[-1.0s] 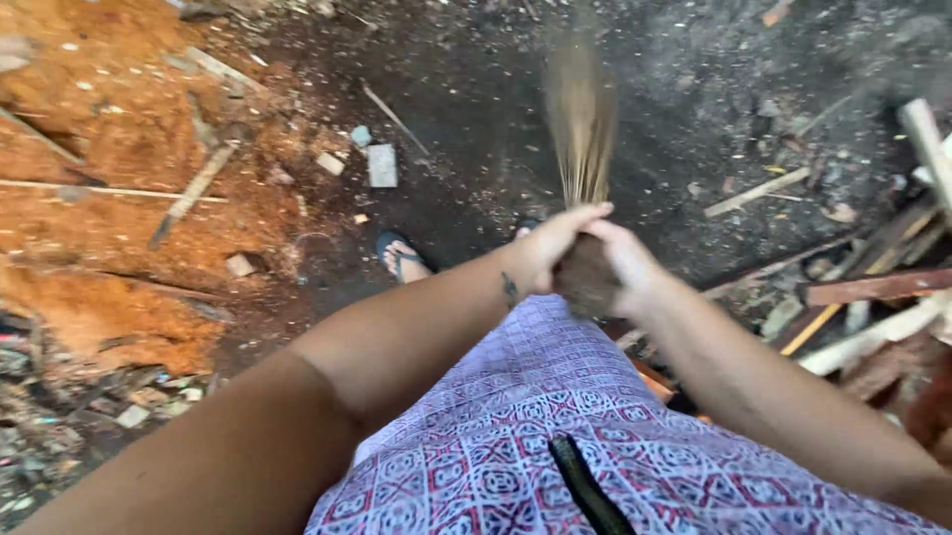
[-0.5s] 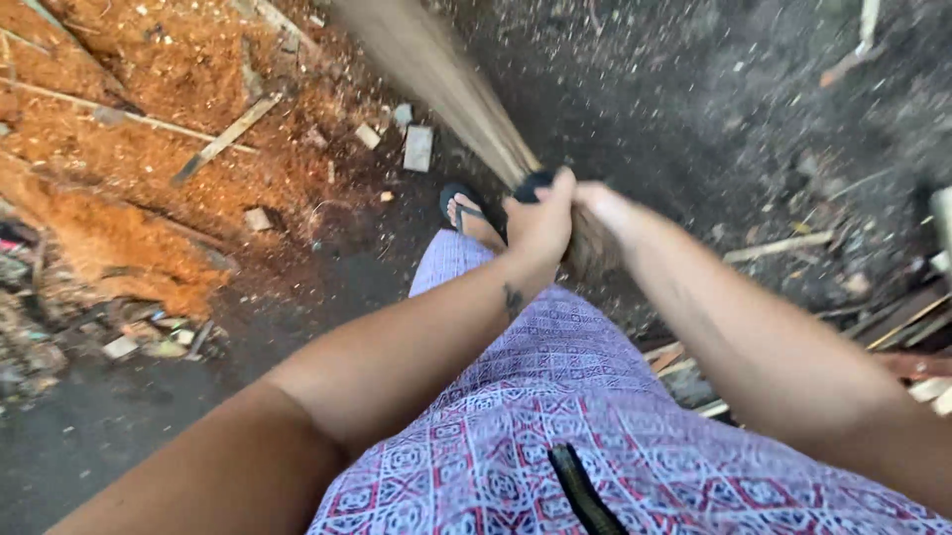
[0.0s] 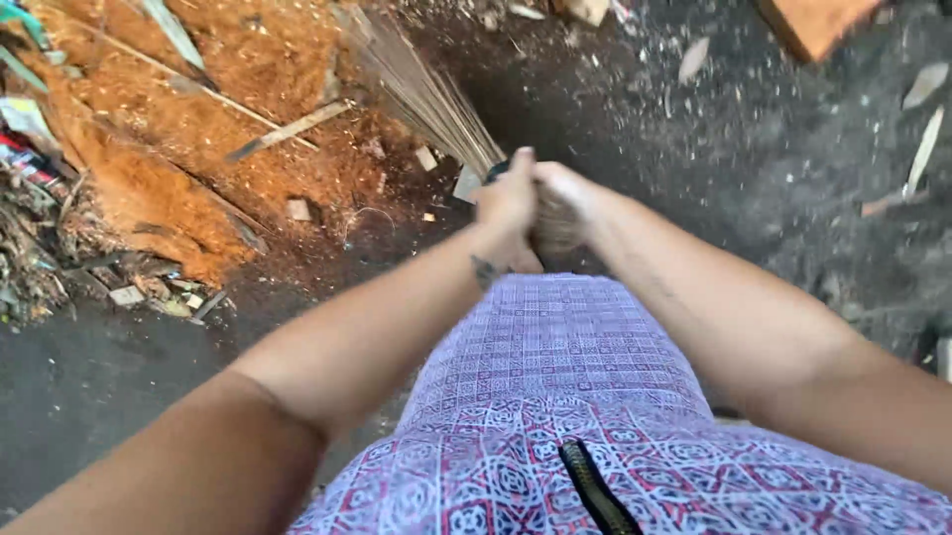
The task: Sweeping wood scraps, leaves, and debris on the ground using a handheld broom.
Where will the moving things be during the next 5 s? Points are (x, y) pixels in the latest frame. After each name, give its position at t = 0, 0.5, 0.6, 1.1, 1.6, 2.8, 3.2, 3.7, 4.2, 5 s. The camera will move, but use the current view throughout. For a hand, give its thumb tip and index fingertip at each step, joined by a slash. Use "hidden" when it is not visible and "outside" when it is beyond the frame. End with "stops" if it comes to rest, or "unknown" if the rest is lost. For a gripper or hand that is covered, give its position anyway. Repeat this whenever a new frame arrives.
stick broom with black binding: (464, 134) (854, 133) (799, 123) (696, 58) (621, 222) (593, 197) (509, 98) (360, 106) outside (462, 121)
left hand: (532, 152)/(524, 190) (675, 120)/(669, 141) (667, 125)/(664, 143) (702, 115)/(717, 125) (674, 274)/(699, 247) (635, 280)/(642, 271) (570, 260)/(585, 249) (428, 251)/(459, 241) (387, 208)/(422, 204) (458, 110)/(502, 132)
right hand: (521, 172)/(502, 191) (839, 96)/(817, 108) (792, 88)/(781, 98) (730, 82)/(724, 115) (694, 268)/(696, 277) (603, 166)/(613, 167) (541, 166)/(542, 165) (364, 91)/(378, 94) outside (440, 122)/(449, 152)

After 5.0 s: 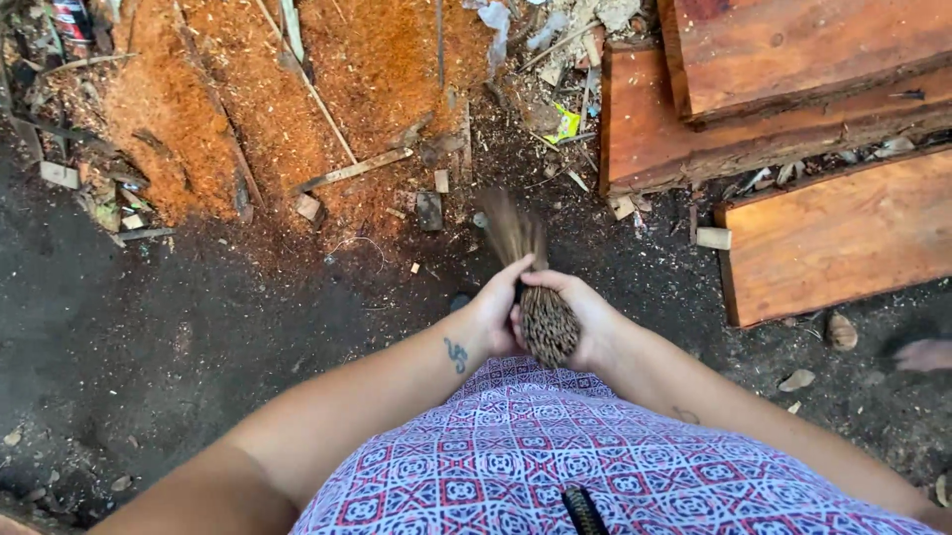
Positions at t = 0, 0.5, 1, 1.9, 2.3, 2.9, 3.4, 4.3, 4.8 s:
stick broom with black binding: (531, 275) (585, 111) outside outside (797, 24) outside outside outside outside
left hand: (524, 257)/(545, 289) (598, 62)/(611, 86) outside/(686, 32) outside (746, 5)/(785, 83) outside outside outside outside
right hand: (527, 279)/(520, 301) (590, 75)/(571, 81) (681, 133)/(666, 119) (656, 124)/(669, 100) (764, 211)/(769, 190) outside outside outside outside

